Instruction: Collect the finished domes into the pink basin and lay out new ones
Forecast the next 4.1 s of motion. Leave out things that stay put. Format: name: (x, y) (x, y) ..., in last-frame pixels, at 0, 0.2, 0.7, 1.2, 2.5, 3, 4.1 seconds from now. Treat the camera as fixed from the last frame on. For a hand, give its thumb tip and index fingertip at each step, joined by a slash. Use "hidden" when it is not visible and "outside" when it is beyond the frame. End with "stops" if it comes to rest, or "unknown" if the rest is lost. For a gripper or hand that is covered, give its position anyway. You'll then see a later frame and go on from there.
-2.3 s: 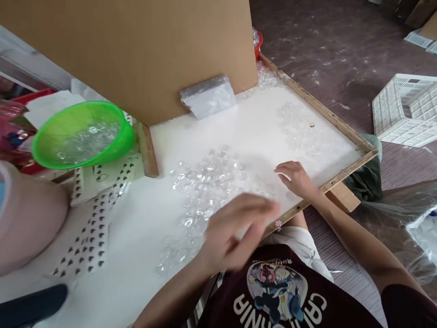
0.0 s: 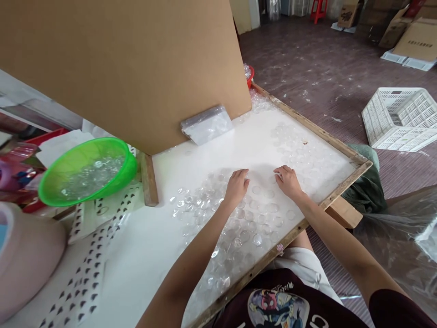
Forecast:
left hand: (247, 179)/(251, 171) (253, 177)/(258, 170) (256, 175)/(259, 163) (259, 179)/(261, 176) (252, 187)/(254, 179) (260, 186)/(263, 178) (260, 186)/(261, 178)
right hand: (277, 175)/(273, 173) (279, 173)/(273, 172) (280, 171)/(274, 170) (272, 183)/(268, 179) (271, 183)/(266, 183) (274, 180)/(270, 180) (273, 180)/(268, 181)

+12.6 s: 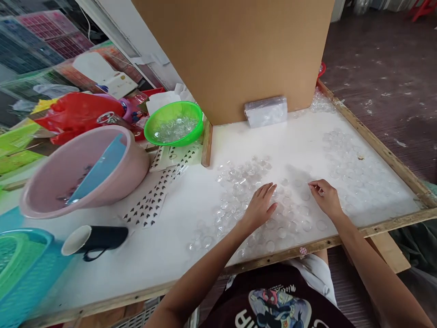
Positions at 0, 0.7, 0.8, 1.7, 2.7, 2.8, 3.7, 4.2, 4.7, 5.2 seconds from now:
left hand: (275, 203)/(278, 187) (273, 172)/(274, 172) (280, 165)/(280, 166) (290, 160)/(293, 153) (290, 164)/(294, 157) (290, 165)/(294, 156) (290, 160)/(292, 147) (305, 169)/(301, 147) (315, 153)/(310, 136) (306, 181)/(311, 180)
right hand: (311, 186)/(308, 186) (310, 177)/(306, 175) (310, 174)/(304, 170) (304, 172)/(300, 172) (314, 167)/(309, 168) (315, 167)/(310, 167) (323, 161)/(319, 163) (330, 157)/(326, 159) (338, 154)/(334, 156) (323, 162)/(319, 163)

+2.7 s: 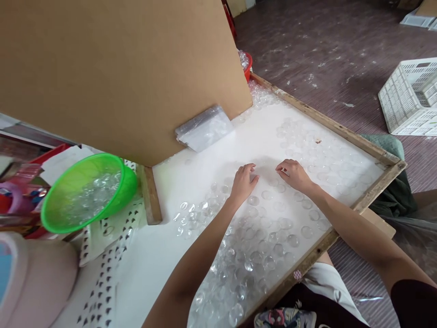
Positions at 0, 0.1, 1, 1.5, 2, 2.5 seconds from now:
left hand: (256, 177)/(256, 168) (256, 178)/(256, 167) (254, 172)/(250, 157) (273, 176)/(259, 153) (276, 155)/(264, 138) (278, 189)/(282, 185)
right hand: (280, 170)/(276, 173) (281, 170)/(277, 172) (286, 162)/(283, 165) (290, 155)/(287, 159) (296, 150)/(294, 152) (285, 164)/(282, 166)

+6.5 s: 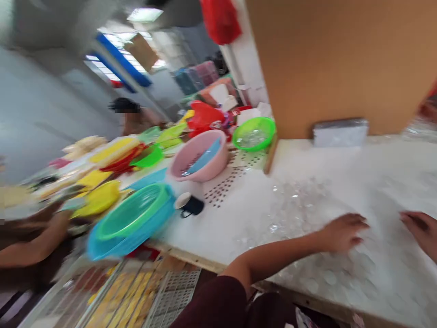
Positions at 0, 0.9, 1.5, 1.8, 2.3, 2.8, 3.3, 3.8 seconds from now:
left hand: (366, 243)/(370, 231) (344, 214)/(353, 204) (340, 208)/(347, 202) (346, 197)/(353, 190) (339, 207)/(346, 206) (339, 205)/(347, 203) (372, 209)/(377, 192) (404, 197)/(396, 177)
right hand: (401, 213)/(403, 219) (357, 224)/(352, 217) (350, 224)/(346, 218) (352, 221)/(349, 223) (366, 218)/(363, 218) (378, 215)/(371, 213) (405, 207)/(398, 205) outside

